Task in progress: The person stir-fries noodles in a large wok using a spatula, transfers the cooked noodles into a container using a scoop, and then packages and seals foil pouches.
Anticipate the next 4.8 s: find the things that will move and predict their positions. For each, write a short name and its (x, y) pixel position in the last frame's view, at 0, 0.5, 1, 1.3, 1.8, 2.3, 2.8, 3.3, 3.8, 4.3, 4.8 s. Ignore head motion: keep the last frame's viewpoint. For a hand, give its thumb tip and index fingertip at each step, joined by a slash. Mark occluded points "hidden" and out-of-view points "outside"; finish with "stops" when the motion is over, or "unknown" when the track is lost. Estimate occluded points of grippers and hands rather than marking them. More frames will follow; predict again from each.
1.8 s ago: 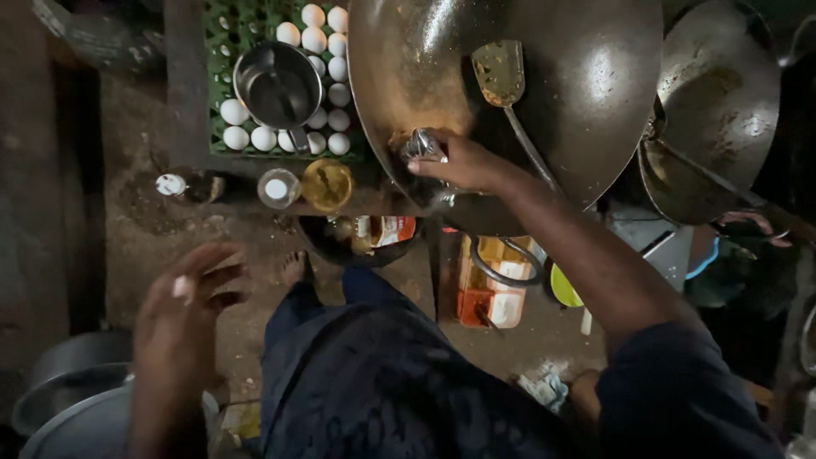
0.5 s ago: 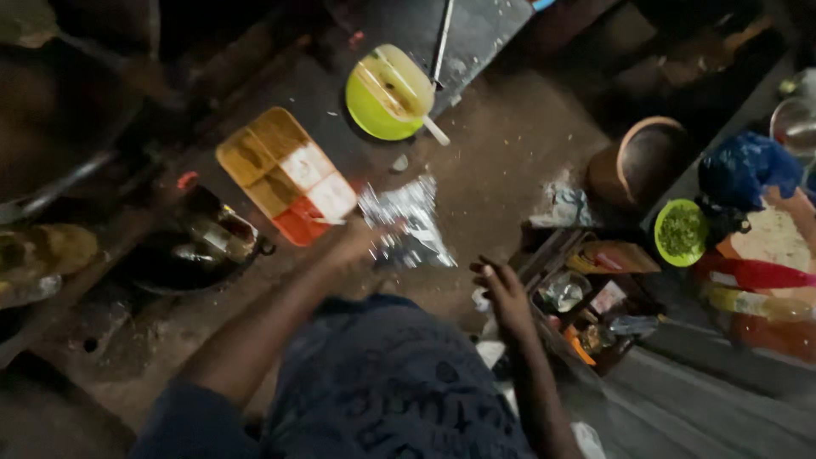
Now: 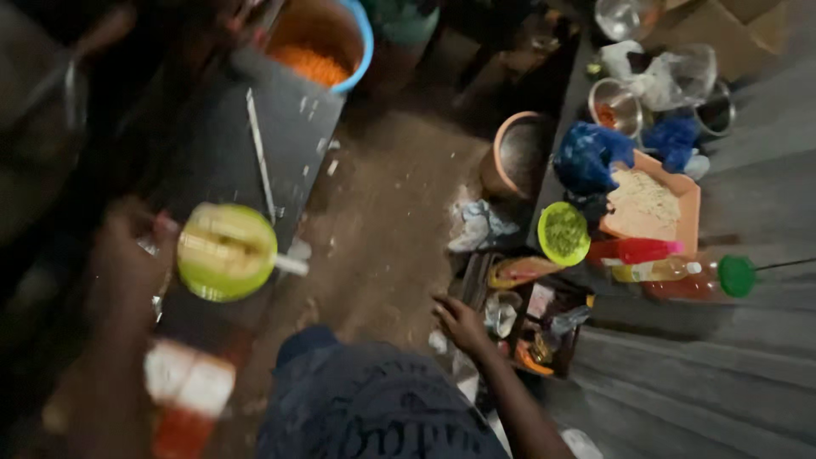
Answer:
red Diamond packet: hidden (544, 308) (544, 308) (544, 308) (544, 308) (553, 304) (483, 307) (500, 304) (562, 336) (563, 324) (539, 309)
blue and yellow packet: hidden hidden hidden hidden hidden (621, 316) (621, 316) (602, 307) (571, 339) (587, 351) (582, 339)
left hand: (184, 238)/(155, 225) (438, 172)/(435, 159) (509, 151)/(514, 151) (528, 173)/(529, 174) (492, 303)/(482, 299) (460, 282)/(444, 273) (501, 303)/(492, 306) (515, 312)/(517, 310) (577, 331)/(579, 329) (591, 319)/(582, 316) (555, 334)/(545, 329)
right hand: (435, 314)/(431, 301) (488, 273)/(488, 272) (502, 268)/(492, 282) (454, 321)/(442, 324) (539, 357)/(540, 362) (552, 312)/(558, 314) (556, 325)/(551, 323) (540, 328)/(543, 332) (527, 347)/(531, 344) (557, 361)/(560, 361) (583, 359)/(571, 353)

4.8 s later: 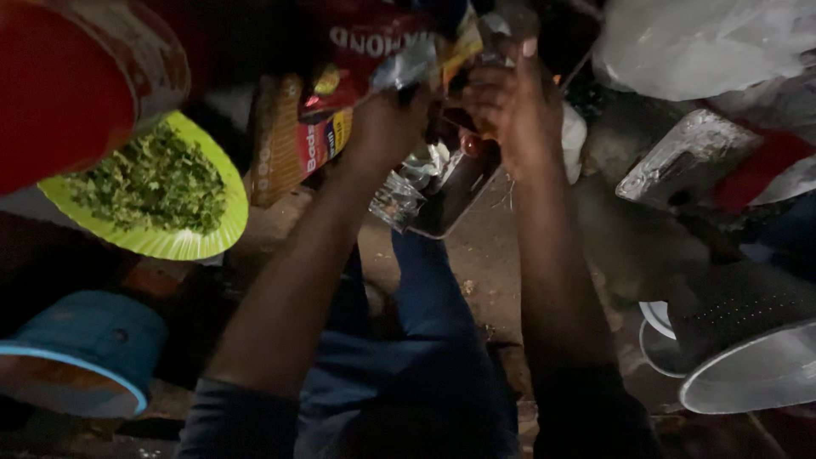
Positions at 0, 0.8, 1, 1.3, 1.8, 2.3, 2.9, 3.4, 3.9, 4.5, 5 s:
red Diamond packet: (372, 46) (370, 58) (373, 61) (376, 58) (389, 64) (369, 82) (369, 82) (369, 82) hidden hidden hidden
blue and yellow packet: (453, 38) (474, 85) (482, 80) (469, 77) (448, 95) (372, 99) (372, 99) hidden hidden hidden hidden
silver foil pouch: hidden hidden hidden hidden (560, 146) (408, 363) outside outside outside outside outside
left hand: (427, 96)/(414, 96) (436, 80)/(430, 74) (437, 88)/(436, 79) (435, 90)/(436, 77) (448, 119)/(433, 99) (322, 395)/(350, 350) outside outside outside outside outside
right hand: (514, 58)/(491, 58) (509, 105)/(525, 98) (478, 116)/(491, 112) (476, 92)/(480, 85) (559, 156)/(572, 154) (495, 391)/(487, 348) outside outside outside outside outside

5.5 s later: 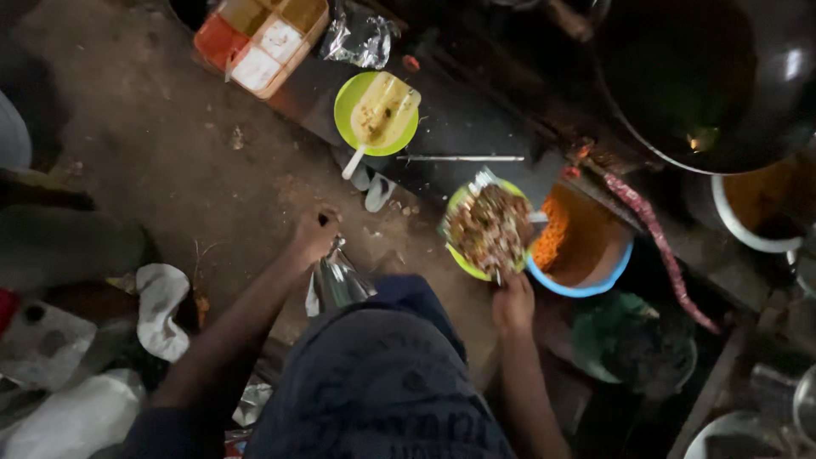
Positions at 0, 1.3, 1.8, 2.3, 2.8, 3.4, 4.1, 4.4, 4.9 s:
silver foil pouch: (337, 280) (320, 186) (326, 191) (327, 192) (325, 193) (326, 187) (319, 205) (319, 192) (349, 101)
foil-lined green plate: (490, 228) (406, 104) (395, 91) (397, 89) (395, 86) (384, 80) (429, 113) (474, 180) (482, 179)
white plastic scoop: (381, 111) (378, 105) (376, 107) (380, 111) (383, 116) (388, 112) (383, 124) (386, 117) (380, 85)
left hand: (338, 218)/(338, 219) (347, 155)/(344, 161) (349, 158)/(350, 163) (349, 161)/(348, 165) (347, 162)/(347, 165) (348, 155)/(350, 160) (350, 165)/(351, 171) (345, 149)/(338, 161) (345, 88)/(350, 100)
right hand: (509, 271)/(507, 264) (424, 108)/(428, 117) (413, 95)/(421, 99) (412, 87)/(418, 95) (408, 88)/(412, 93) (380, 84)/(386, 91) (436, 125)/(440, 134) (462, 206)/(460, 208) (432, 185)/(424, 190)

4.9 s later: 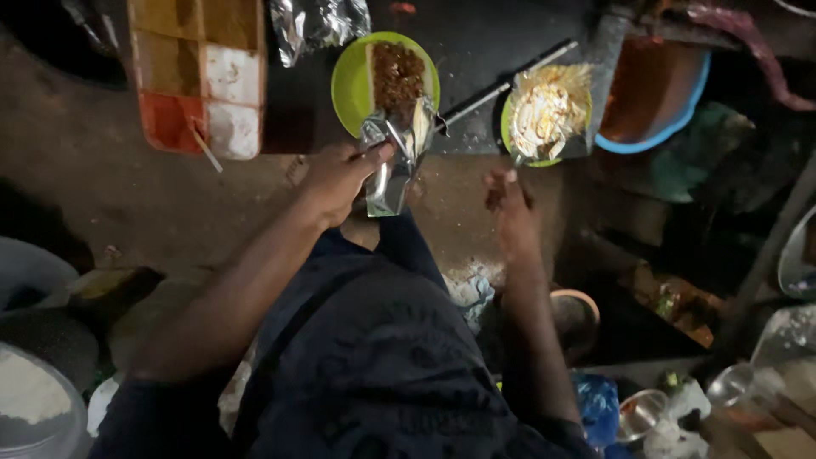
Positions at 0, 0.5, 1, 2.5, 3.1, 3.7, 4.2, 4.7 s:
silver foil pouch: (395, 159) (415, 174) (422, 187) (289, 180) (343, 166) (414, 188) (419, 199) (416, 214)
left hand: (386, 151)/(392, 153) (441, 224)/(436, 215) (420, 213)/(408, 207) (247, 238)/(227, 189) (317, 252)/(305, 239) (379, 243)/(369, 209) (394, 239)/(381, 223) (380, 267)/(365, 258)
right hand: (510, 175)/(497, 175) (420, 246)/(433, 213) (445, 220)/(450, 217) (287, 243)/(284, 232) (358, 229)/(352, 218) (435, 239)/(430, 229) (465, 222)/(470, 217) (470, 242)/(481, 238)

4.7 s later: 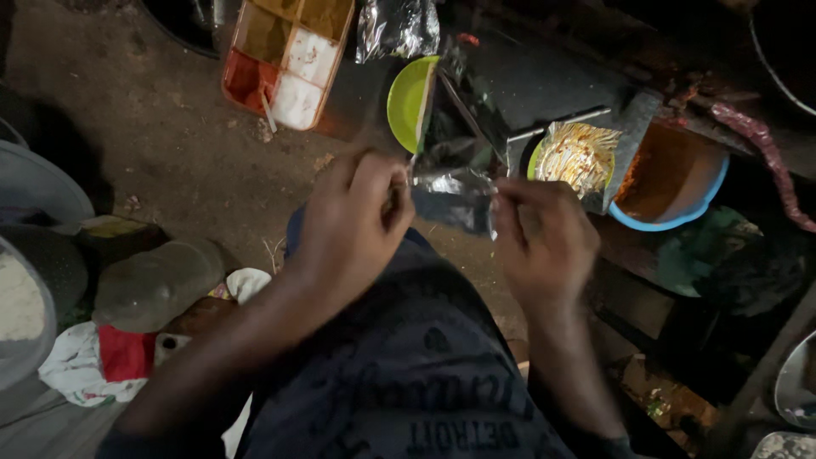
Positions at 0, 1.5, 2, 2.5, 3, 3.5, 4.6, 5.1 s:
silver foil pouch: (459, 147) outside outside outside outside outside outside outside
white plastic scoop: hidden (444, 27) outside outside outside outside outside outside
left hand: (413, 192)/(405, 173) outside outside outside outside outside outside outside
right hand: (498, 189)/(511, 182) (444, 121)/(459, 103) outside outside outside outside outside outside

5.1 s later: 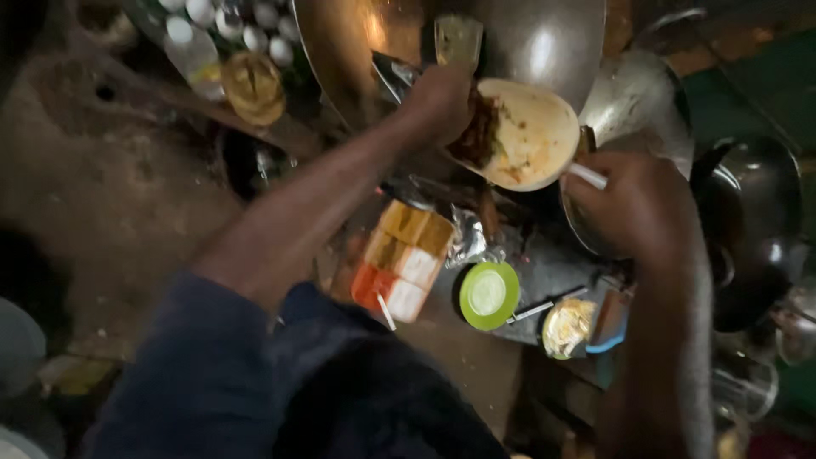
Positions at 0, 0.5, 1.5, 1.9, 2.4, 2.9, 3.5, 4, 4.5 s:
silver foil pouch: (402, 79) (393, 58) (473, 95) (485, 89) (474, 83) (446, 73) (458, 82) (443, 81) (439, 59)
white plastic scoop: (520, 134) (531, 124) (593, 107) (592, 46) (581, 19) (541, 3) (538, 55) (525, 88) (502, 50)
left hand: (466, 89)/(466, 85) (468, 60)/(466, 67) (489, 34)/(489, 49) (497, 33)/(507, 55) (473, 34)/(476, 39) (430, 21)/(431, 0) (447, 30)/(457, 28) (453, 27)/(449, 33) (447, 34)/(444, 47)
right hand: (570, 168)/(582, 153) (576, 183)/(591, 164) (543, 204)/(556, 185) (519, 119)/(539, 105) (509, 98)/(536, 68) (479, 83)/(501, 68) (554, 141)/(557, 135) (604, 146)/(616, 127) (578, 91)/(609, 57)

